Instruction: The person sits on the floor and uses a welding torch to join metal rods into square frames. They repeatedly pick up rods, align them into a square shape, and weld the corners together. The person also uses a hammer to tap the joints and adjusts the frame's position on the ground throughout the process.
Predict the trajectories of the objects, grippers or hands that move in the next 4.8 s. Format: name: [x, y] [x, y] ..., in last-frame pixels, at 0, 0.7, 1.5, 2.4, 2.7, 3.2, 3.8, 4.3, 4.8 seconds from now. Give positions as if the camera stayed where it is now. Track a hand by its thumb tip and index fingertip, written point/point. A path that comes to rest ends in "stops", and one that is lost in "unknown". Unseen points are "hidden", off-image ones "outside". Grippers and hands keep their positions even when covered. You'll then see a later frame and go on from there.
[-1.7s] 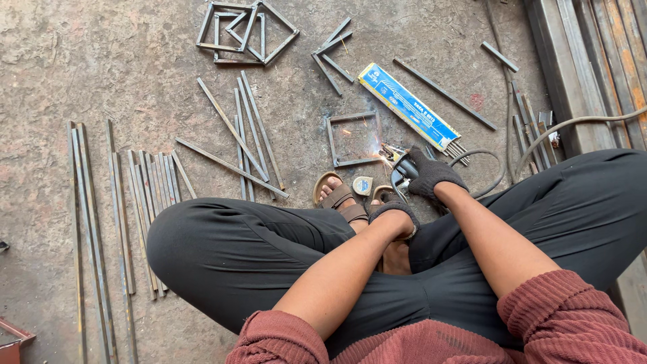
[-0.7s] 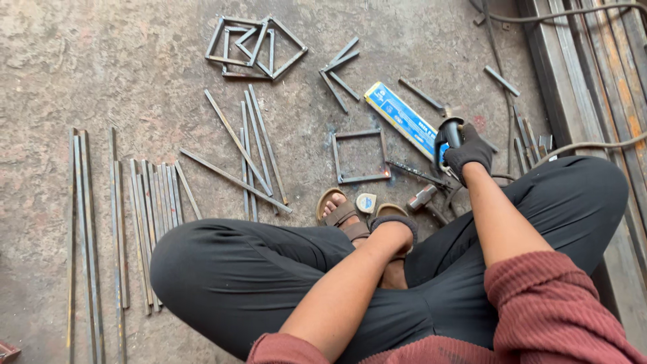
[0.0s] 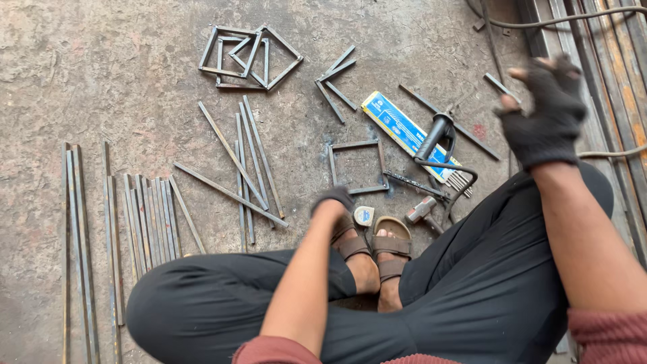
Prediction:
welded square metal frame: [358, 168] [358, 168] [336, 179] [312, 139] [246, 72] [215, 72] stops
left hand: [344, 203]/[344, 199] [319, 171]/[316, 172] [311, 169]/[302, 165] [308, 125]/[301, 121] [252, 98]/[246, 98] [322, 142]/[316, 141] [373, 189]/[372, 160] [368, 219]/[360, 199] [346, 226]/[348, 215]
right hand: [508, 101]/[517, 81] [439, 111]/[444, 88] [434, 118]/[439, 93] [420, 126]/[425, 99] [426, 131]/[432, 105] [415, 124]/[421, 98] [414, 127]/[418, 106] [422, 134]/[428, 115] [422, 133]/[424, 118]

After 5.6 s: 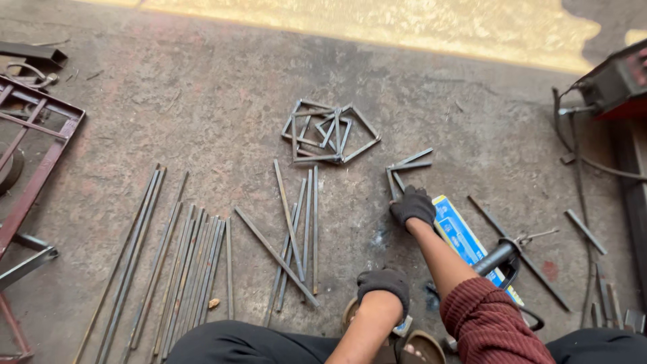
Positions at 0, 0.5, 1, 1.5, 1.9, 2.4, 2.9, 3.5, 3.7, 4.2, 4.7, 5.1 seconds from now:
L-shaped metal rod piece: [395, 170] [368, 211] [375, 232] [428, 240] [430, 248] stops
L-shaped metal rod piece: [389, 170] [360, 214] [367, 238] [429, 236] [420, 231] [370, 292] [379, 291] stops
left hand: [394, 303]/[392, 288] [370, 262]/[356, 244] [351, 252]/[347, 246] [354, 265]/[353, 256] [359, 266]/[357, 256] [350, 268]/[352, 260] [357, 275]/[361, 266] [376, 264]/[370, 268] [378, 271]/[373, 274] [379, 277]/[374, 279] [382, 266]/[375, 267] [381, 265]/[374, 267]
right hand: [392, 204]/[408, 196] [365, 243]/[368, 233] [383, 252]/[391, 240] [425, 264]/[437, 254] [418, 260]/[430, 257] [394, 298]/[392, 287] [440, 252]/[440, 239] [452, 276]/[454, 270] [429, 312]/[425, 304] [428, 309]/[425, 304] [431, 299]/[434, 294] [430, 301]/[434, 293]

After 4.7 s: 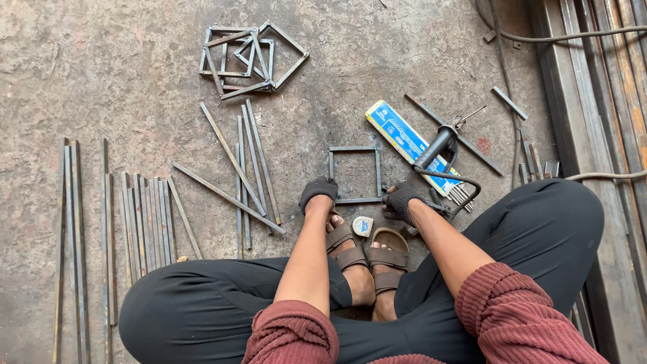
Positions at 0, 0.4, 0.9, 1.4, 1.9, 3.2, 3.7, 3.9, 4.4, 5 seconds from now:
L-shaped metal rod piece: [339, 201] [337, 201] [336, 200] [332, 201] [338, 200] [331, 204] [332, 206] [331, 204] [324, 181] [367, 152]
left hand: [332, 180]/[327, 184] [333, 180]/[328, 183] [332, 179]/[327, 184] [296, 174]/[298, 184] [331, 174]/[322, 182] [332, 178]/[324, 184] [331, 179]/[323, 185] [330, 182]/[323, 186] [301, 171]/[303, 165] [363, 203]/[365, 203]
right hand: [385, 197]/[387, 192] [385, 199]/[387, 192] [385, 197]/[386, 194] [383, 197]/[385, 195] [383, 197]/[381, 197] [383, 202]/[383, 203] [377, 191]/[384, 189] [363, 207]/[357, 193] [365, 181]/[367, 180] [379, 172]/[385, 176]

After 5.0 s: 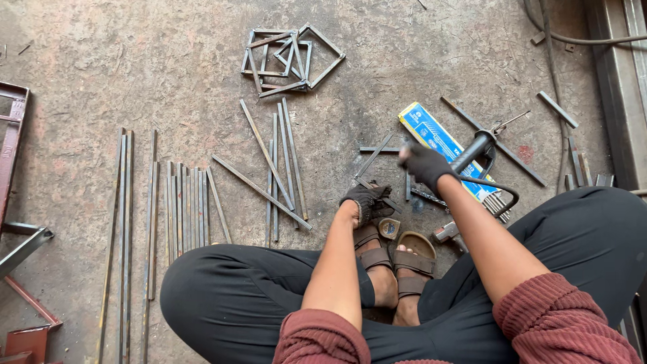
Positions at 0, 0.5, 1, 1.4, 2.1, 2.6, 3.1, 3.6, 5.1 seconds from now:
L-shaped metal rod piece: [387, 139] [359, 187] [365, 205] [369, 202] [400, 195] [400, 194] [400, 195] [377, 200] [361, 200]
left hand: [382, 188]/[385, 189] [368, 188]/[376, 197] [363, 181]/[351, 192] [371, 177]/[360, 185] [391, 198]/[396, 187] [393, 194]/[394, 188] [396, 184]/[391, 186] [380, 176]/[366, 185] [360, 173]/[348, 183]
right hand: [398, 157]/[405, 162] [389, 214]/[391, 208] [401, 207]/[398, 202] [413, 206]/[412, 199] [447, 195]/[443, 190] [443, 195]/[444, 190] [443, 196]/[445, 191] [418, 203]/[415, 197] [409, 205]/[408, 200]

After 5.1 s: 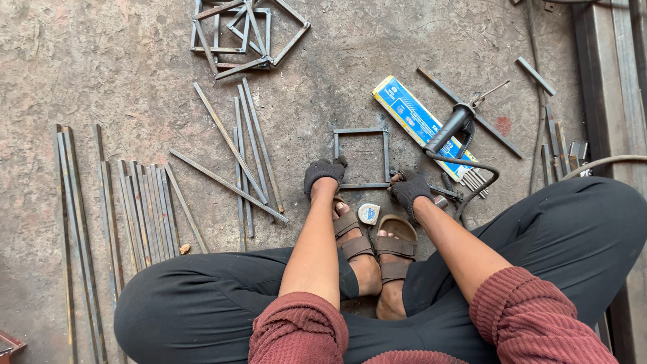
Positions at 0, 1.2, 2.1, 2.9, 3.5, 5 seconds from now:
black welding electrode holder: [451, 126] [451, 126] [451, 126] [451, 126] [451, 126] [457, 114]
L-shaped metal rod piece: [343, 186] [331, 181] [331, 181] [331, 181] [331, 181] [365, 184]
left hand: [340, 158]/[328, 168] [282, 164]/[289, 177] [291, 173]/[286, 177] [295, 173]/[288, 178] [289, 160]/[293, 172] [351, 167]/[360, 161]
right hand: [393, 187]/[392, 182] [411, 120]/[411, 112] [410, 120]/[412, 111] [395, 147]/[392, 140] [410, 171]/[410, 162] [420, 134]/[435, 120]

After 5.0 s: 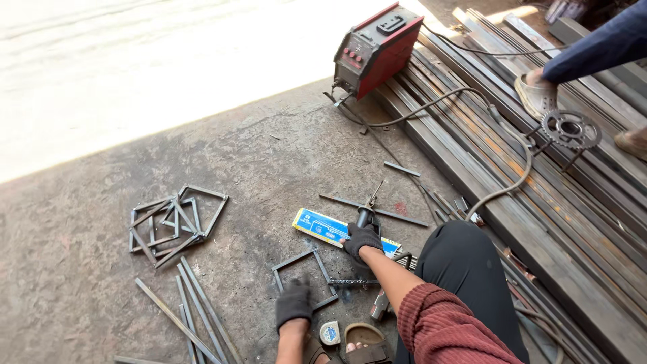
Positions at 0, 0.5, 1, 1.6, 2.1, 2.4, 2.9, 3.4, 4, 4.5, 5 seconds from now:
black welding electrode holder: [365, 217] [331, 178] [353, 191] [388, 213] [376, 229] [371, 234] [359, 268] [357, 272] stops
L-shaped metal rod piece: [315, 306] hidden hidden [284, 244] [291, 268] stops
left hand: [300, 295]/[306, 287] [329, 237]/[329, 233] [364, 200]/[361, 199] [314, 245]/[311, 245] [316, 265]/[316, 262] [317, 264]/[316, 260] [316, 264]/[315, 259] [316, 265]/[314, 260] [316, 265]/[314, 259] [316, 266]/[314, 260] [319, 268]/[312, 266]
right hand: [344, 244]/[351, 228] [350, 226]/[364, 213] unknown

